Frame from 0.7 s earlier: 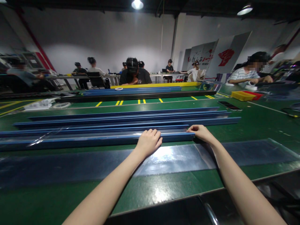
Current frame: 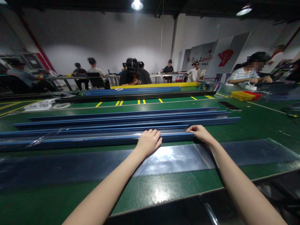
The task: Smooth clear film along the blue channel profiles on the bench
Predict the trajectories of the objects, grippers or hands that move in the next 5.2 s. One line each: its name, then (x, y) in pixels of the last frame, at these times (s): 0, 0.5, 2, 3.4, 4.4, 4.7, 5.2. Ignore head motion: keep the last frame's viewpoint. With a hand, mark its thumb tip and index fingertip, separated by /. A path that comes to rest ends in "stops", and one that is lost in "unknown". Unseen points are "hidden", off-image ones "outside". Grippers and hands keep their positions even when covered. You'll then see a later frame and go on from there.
left hand: (161, 139)/(159, 136) (161, 139)/(158, 137) (161, 137)/(156, 137) (162, 138)/(158, 138) (162, 138)/(158, 137) (162, 138)/(159, 137) (153, 141)/(150, 137)
right hand: (187, 131)/(187, 134) (186, 131)/(187, 134) (186, 131)/(187, 133) (187, 130)/(187, 133) (183, 128)/(187, 135) (182, 127)/(186, 134) (162, 128)/(168, 134)

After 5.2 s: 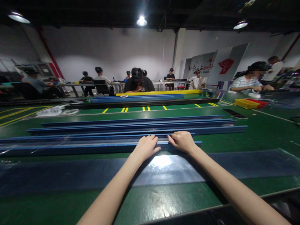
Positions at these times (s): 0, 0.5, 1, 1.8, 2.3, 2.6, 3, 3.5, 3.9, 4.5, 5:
long blue channel profile with clear film: (103, 145) (103, 144) (111, 144) (113, 143) stops
left hand: (159, 148)/(156, 144) (158, 149)/(152, 143) (159, 149)/(154, 143) (158, 149)/(154, 145) (159, 148)/(154, 145) (159, 148)/(154, 144) (159, 147)/(153, 144) (159, 148)/(154, 144) (153, 150)/(150, 144) (149, 149)/(145, 143) (149, 148)/(144, 144)
right hand: (169, 136)/(174, 142) (168, 137)/(172, 142) (178, 133)/(181, 140) (183, 131)/(186, 139) (182, 131)/(186, 140) (183, 131)/(185, 140) (182, 131)/(186, 140) (182, 132)/(185, 140) (180, 133)/(185, 140) (164, 133)/(170, 140) (166, 133)/(170, 140)

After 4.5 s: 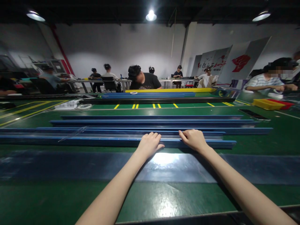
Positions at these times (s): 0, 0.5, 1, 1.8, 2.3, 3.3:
right hand: (179, 132)/(184, 139) (181, 131)/(184, 138) (182, 131)/(185, 139) (183, 131)/(185, 139) (187, 131)/(189, 138) (190, 131)/(192, 139)

